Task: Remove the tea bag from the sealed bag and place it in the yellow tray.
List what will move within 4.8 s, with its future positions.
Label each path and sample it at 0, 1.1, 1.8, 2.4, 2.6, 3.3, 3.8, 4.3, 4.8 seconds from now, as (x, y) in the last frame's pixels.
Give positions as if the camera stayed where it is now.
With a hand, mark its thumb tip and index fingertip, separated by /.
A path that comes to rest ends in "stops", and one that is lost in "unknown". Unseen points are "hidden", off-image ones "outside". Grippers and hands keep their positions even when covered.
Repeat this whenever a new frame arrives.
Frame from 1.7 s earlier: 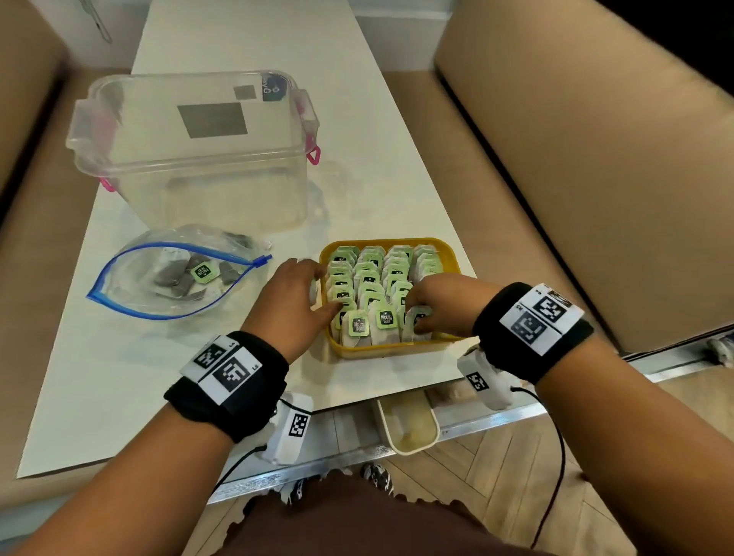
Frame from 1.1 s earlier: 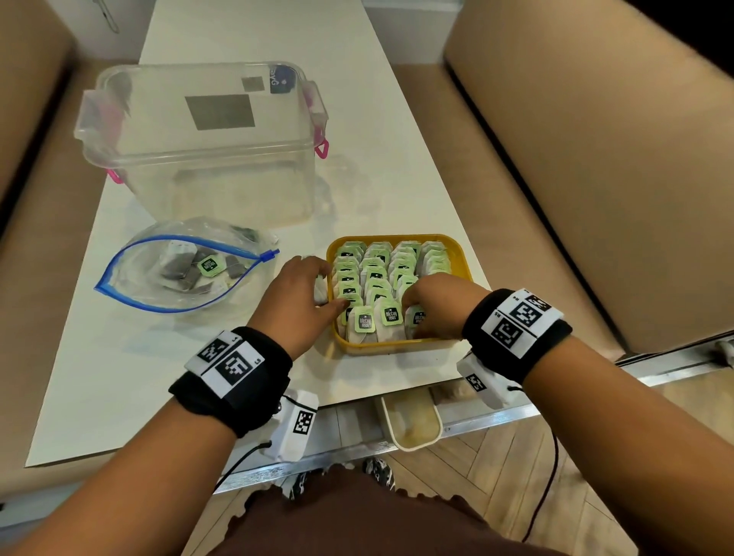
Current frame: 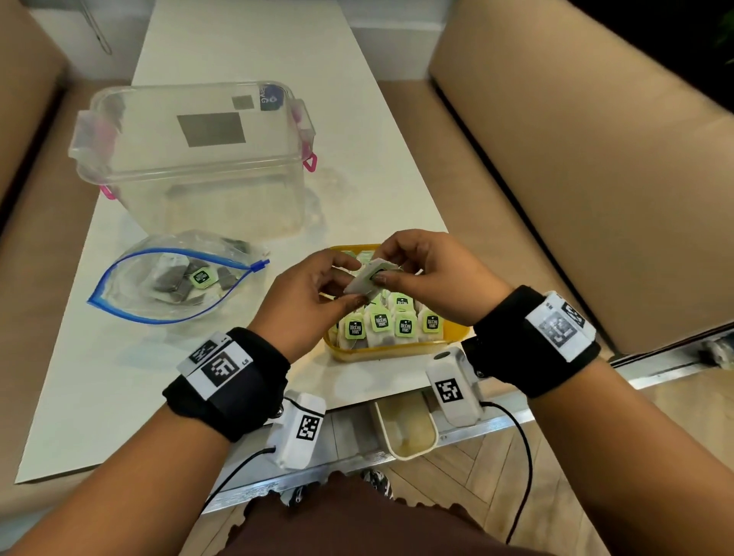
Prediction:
clear zip bag with blue seal: (178, 279) (178, 279) (178, 279) (209, 282) (191, 278) (225, 277) (213, 270) (182, 281) (192, 292)
green-tagged tea bag: (368, 277) (427, 321) stops
green-tagged tea bag: hidden hidden hidden hidden hidden hidden hidden (162, 261) (213, 237)
green-tagged tea bag: hidden hidden hidden hidden hidden hidden hidden (164, 262) (211, 229)
left hand: (361, 300)/(360, 270) (320, 300)/(327, 295) (321, 299)/(328, 294) (159, 266)/(189, 276) (137, 292)/(157, 288) (144, 324)/(169, 288) (129, 314)/(149, 277) (128, 288)/(147, 250) (212, 226)/(217, 227)
right hand: (379, 274)/(376, 271) (435, 318)/(421, 312) (451, 295)/(451, 300) (261, 288)/(259, 280) (178, 310)/(164, 294) (193, 304)/(197, 307) (170, 298)/(179, 297) (170, 274)/(181, 273) (216, 261)/(228, 242)

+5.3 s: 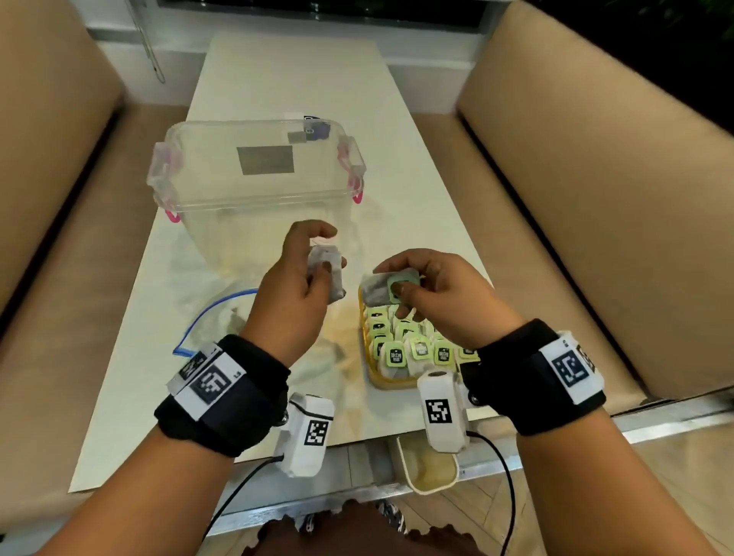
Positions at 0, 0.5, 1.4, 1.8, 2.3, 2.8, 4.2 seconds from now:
green-tagged tea bag: (389, 287) (423, 301) (428, 303) (451, 351) stops
green-tagged tea bag: (326, 271) (394, 320) (406, 317) (388, 317) (392, 312) (424, 323) (474, 352)
left hand: (323, 266)/(339, 242) (420, 323)/(420, 320) (439, 318)/(432, 318) (381, 320)/(408, 302) (389, 319)/(384, 270) (408, 314)/(400, 275) (372, 332)/(368, 297)
right hand: (398, 287)/(378, 273) (434, 294)/(424, 278) (434, 303)/(434, 303) (450, 349)/(453, 339) (454, 333)/(448, 334) (428, 304)/(420, 296) (475, 328)/(461, 325)

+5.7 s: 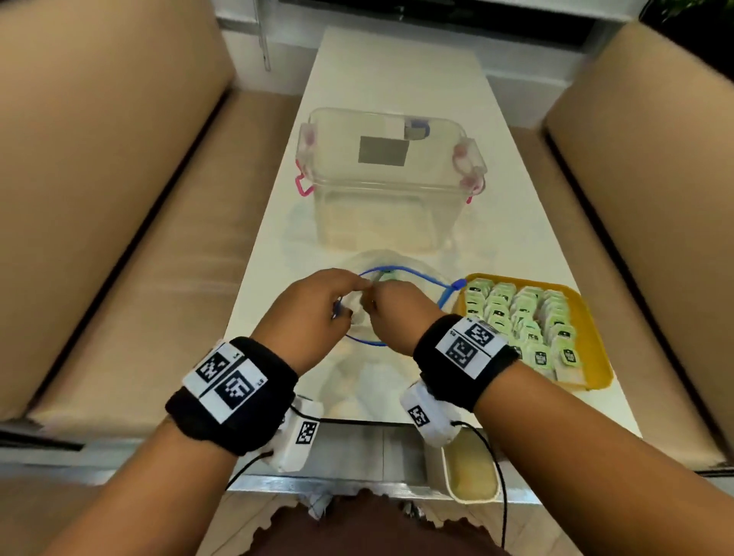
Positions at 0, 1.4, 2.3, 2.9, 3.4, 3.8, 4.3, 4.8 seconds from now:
green-tagged tea bag: hidden (379, 292) (509, 289) (543, 283) (534, 299) (538, 302) (500, 355) (496, 353)
green-tagged tea bag: hidden hidden (485, 299) (486, 275) (482, 304) (491, 300) (477, 282) (477, 291)
green-tagged tea bag: hidden hidden (479, 303) (478, 281) (480, 306) (486, 306) (473, 286) (471, 296)
left hand: (338, 309)/(370, 283) (334, 299)/(356, 268) (507, 263)/(502, 254) (478, 265)/(498, 238) (516, 316)/(512, 299) (513, 322)/(507, 310) (475, 297)/(500, 296) (466, 299)/(486, 288)
right hand: (375, 309)/(369, 316) (378, 299)/(377, 304) (494, 288)/(493, 283) (541, 278)/(547, 266) (531, 287)/(518, 288) (535, 296)/(533, 292) (498, 353)/(495, 346) (493, 333)/(494, 328)

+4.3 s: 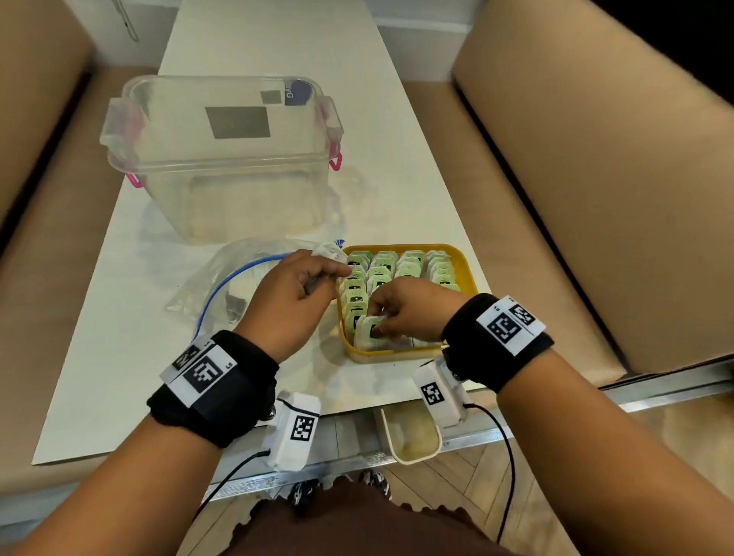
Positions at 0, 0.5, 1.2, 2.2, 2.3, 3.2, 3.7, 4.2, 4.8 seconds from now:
green-tagged tea bag: (329, 259) (329, 270) (364, 267) (366, 269) (362, 271) (374, 300) (394, 332) stops
green-tagged tea bag: (326, 264) (323, 276) (346, 293) (345, 294) (344, 297) (323, 276) (312, 279) (346, 280) (379, 268)
left hand: (332, 276)/(354, 270) (321, 280)/(335, 264) (351, 263)/(355, 277) (332, 234)/(362, 265) (329, 231)/(365, 270) (322, 274)/(338, 260) (305, 275)/(325, 261) (338, 277)/(323, 224) (371, 258)/(371, 259)
right hand: (373, 329)/(371, 321) (367, 309)/(370, 302) (388, 258)/(384, 254) (387, 243)/(382, 239) (385, 245)/(378, 242) (379, 293)/(370, 286) (373, 308)/(358, 307) (378, 270)/(348, 253) (394, 263)/(390, 263)

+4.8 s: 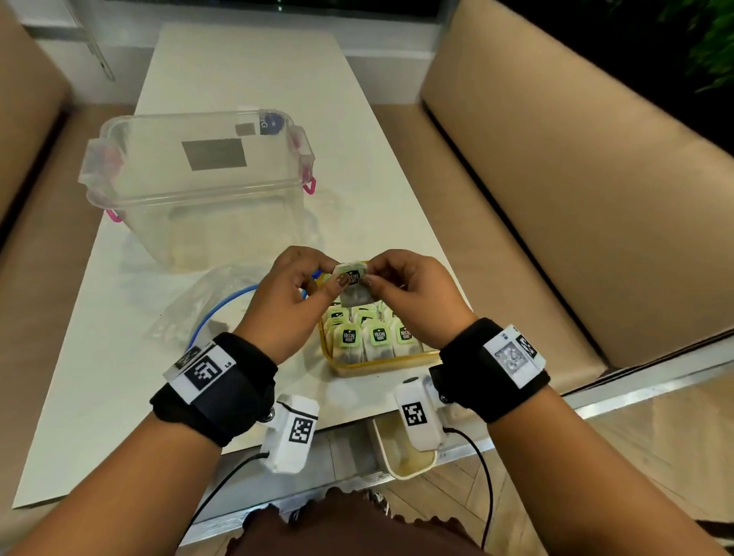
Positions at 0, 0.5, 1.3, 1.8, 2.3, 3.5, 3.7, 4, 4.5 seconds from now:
clear zip bag with blue seal: (212, 307) (212, 307) (212, 307) (212, 307) (212, 307) (227, 329) (218, 331) (218, 335) (202, 329)
green-tagged tea bag: (353, 283) (363, 282) (371, 289) (406, 338) stops
left hand: (345, 274)/(344, 275) (361, 306)/(362, 280) (377, 310)/(371, 287) (326, 319)/(327, 292) (324, 310)/(324, 297) (152, 343)/(152, 346) (163, 345)/(142, 345) (165, 354)/(144, 340) (150, 337)/(131, 322)
right hand: (367, 278)/(364, 278) (376, 264)/(374, 267) (379, 280)/(377, 273) (402, 333)/(400, 324) (404, 304)/(407, 311) (209, 340)/(230, 315) (191, 340)/(214, 316) (204, 346)/(232, 326) (188, 339)/(196, 319)

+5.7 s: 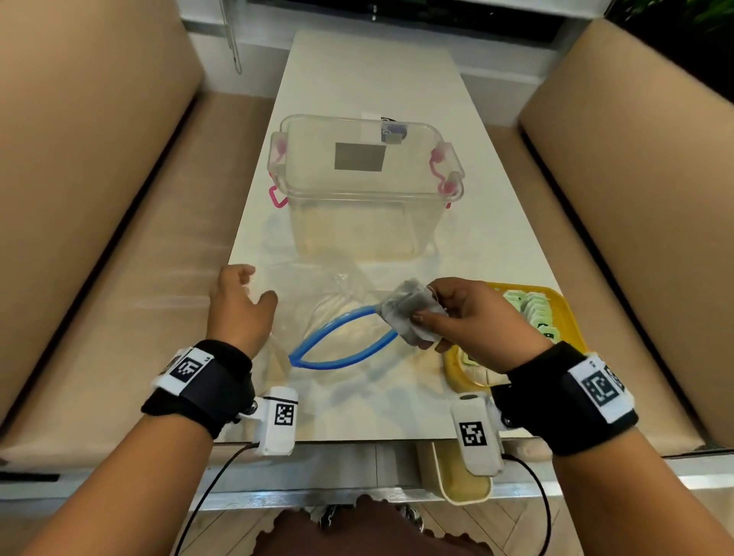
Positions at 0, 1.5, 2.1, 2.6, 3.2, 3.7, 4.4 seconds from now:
green-tagged tea bag: (413, 307) (559, 301) (570, 321) (578, 370) (572, 368) stops
green-tagged tea bag: (408, 318) (500, 325) (503, 347) (472, 336) (476, 329) (489, 309) (514, 308)
left hand: (267, 291)/(254, 272) (525, 301)/(507, 286) (540, 338)/(542, 332) (502, 328)/(503, 318) (477, 310)/(503, 309) (510, 296)/(513, 289) (520, 326)/(514, 317)
right hand: (417, 314)/(422, 319) (572, 305)/(561, 293) (558, 307)/(548, 307) (573, 348)/(559, 347) (562, 331)/(545, 330) (514, 333)/(518, 319) (542, 306)/(549, 302)

